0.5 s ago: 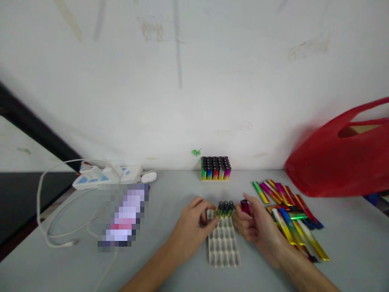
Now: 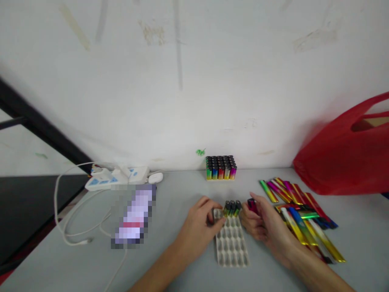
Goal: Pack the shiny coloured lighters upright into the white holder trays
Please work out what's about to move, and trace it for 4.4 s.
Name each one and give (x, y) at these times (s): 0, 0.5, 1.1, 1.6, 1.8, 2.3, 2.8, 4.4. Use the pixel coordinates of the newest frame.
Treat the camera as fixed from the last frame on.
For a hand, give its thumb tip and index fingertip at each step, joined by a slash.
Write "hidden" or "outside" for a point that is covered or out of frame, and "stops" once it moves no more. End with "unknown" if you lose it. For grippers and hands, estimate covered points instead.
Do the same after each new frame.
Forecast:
magenta and gold lighter: (253, 209) (252, 210) (252, 210) (251, 210) (251, 209) (251, 209) (257, 207) (222, 205)
right hand: (244, 195)/(256, 218) (243, 197)/(255, 218) (245, 198)/(254, 218) (243, 196)/(253, 217) (244, 195)/(254, 218) (243, 197)/(254, 218) (249, 194)/(258, 215) (219, 207)/(217, 199)

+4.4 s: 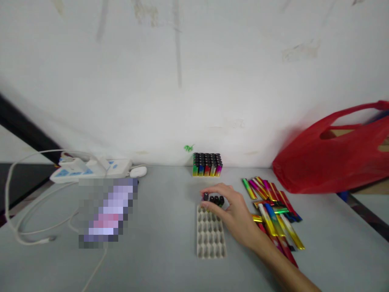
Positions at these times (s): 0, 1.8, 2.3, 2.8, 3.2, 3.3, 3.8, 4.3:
green and gold lighter: (249, 188) hidden (247, 186) (246, 187) (237, 191) (234, 191) (234, 195) (235, 199)
right hand: (202, 203)/(201, 195) (231, 184)/(227, 185) (250, 185)/(252, 185) (248, 186)/(249, 187) (238, 191)/(237, 192) (236, 192)/(234, 193) (229, 186)/(227, 199) (229, 185)/(234, 207)

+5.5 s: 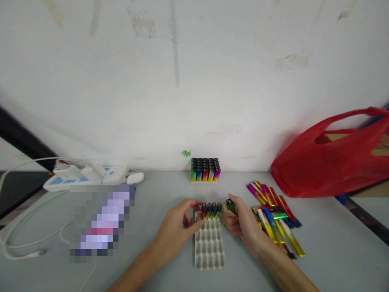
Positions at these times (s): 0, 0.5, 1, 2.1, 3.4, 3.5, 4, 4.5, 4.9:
white holder tray: (209, 242) (209, 242) (209, 241) (212, 253) (212, 251) (212, 248) (208, 238) (206, 236) (207, 234)
green and gold lighter: (232, 208) (230, 207) (232, 199) (204, 218) (202, 216) (196, 205) stops
magenta and gold lighter: (255, 194) (255, 194) (255, 194) (255, 194) (255, 194) (255, 194) (253, 190) (241, 194) (236, 193)
left hand: (203, 220)/(203, 206) (203, 220)/(203, 206) (203, 221)/(202, 206) (208, 230)/(205, 209) (208, 227)/(205, 209) (207, 225)/(204, 207) (203, 217)/(199, 204) (202, 216)/(196, 202) (204, 262)/(193, 192)
right hand: (224, 195)/(232, 215) (225, 192)/(226, 214) (230, 190)/(224, 189) (204, 222)/(200, 213) (204, 224)/(207, 203) (214, 212)/(212, 198) (251, 191)/(257, 189) (241, 193)/(245, 193) (229, 193)/(230, 196)

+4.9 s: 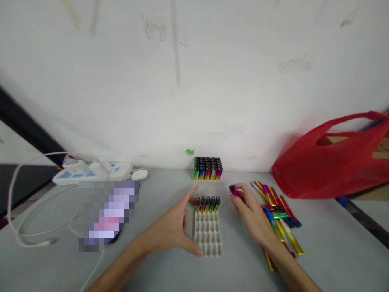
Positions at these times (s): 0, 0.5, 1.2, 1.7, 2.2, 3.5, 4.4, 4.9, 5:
magenta and gold lighter: (237, 192) (234, 202) (234, 204) (233, 208) (231, 209) (232, 202) (219, 207) stops
left hand: (205, 257)/(195, 190) (203, 265)/(196, 189) (206, 263)/(195, 189) (205, 263)/(196, 190) (205, 263)/(197, 191) (204, 263)/(199, 195) (204, 238)/(199, 195) stops
right hand: (230, 192)/(231, 195) (231, 188)/(235, 208) (229, 193)/(234, 211) (227, 196)/(235, 216) (225, 199)/(232, 219) (232, 191)/(227, 191) (222, 203)/(219, 200) (218, 210)/(217, 202) (220, 209)/(219, 202)

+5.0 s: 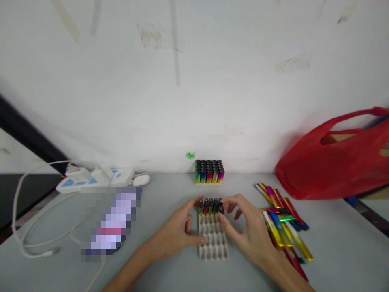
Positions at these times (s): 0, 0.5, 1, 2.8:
pile of shiny coloured lighters: (281, 223) (281, 223) (274, 228) (269, 236)
right hand: (223, 213)/(221, 206) (249, 193)/(254, 187) (249, 191)/(259, 187) (241, 194)/(248, 193)

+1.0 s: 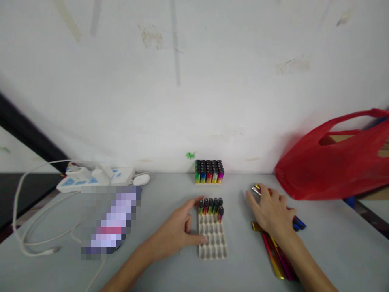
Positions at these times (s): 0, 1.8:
pile of shiny coloured lighters: (274, 228) (268, 236)
right hand: (249, 191)/(258, 187) (241, 194)/(247, 193)

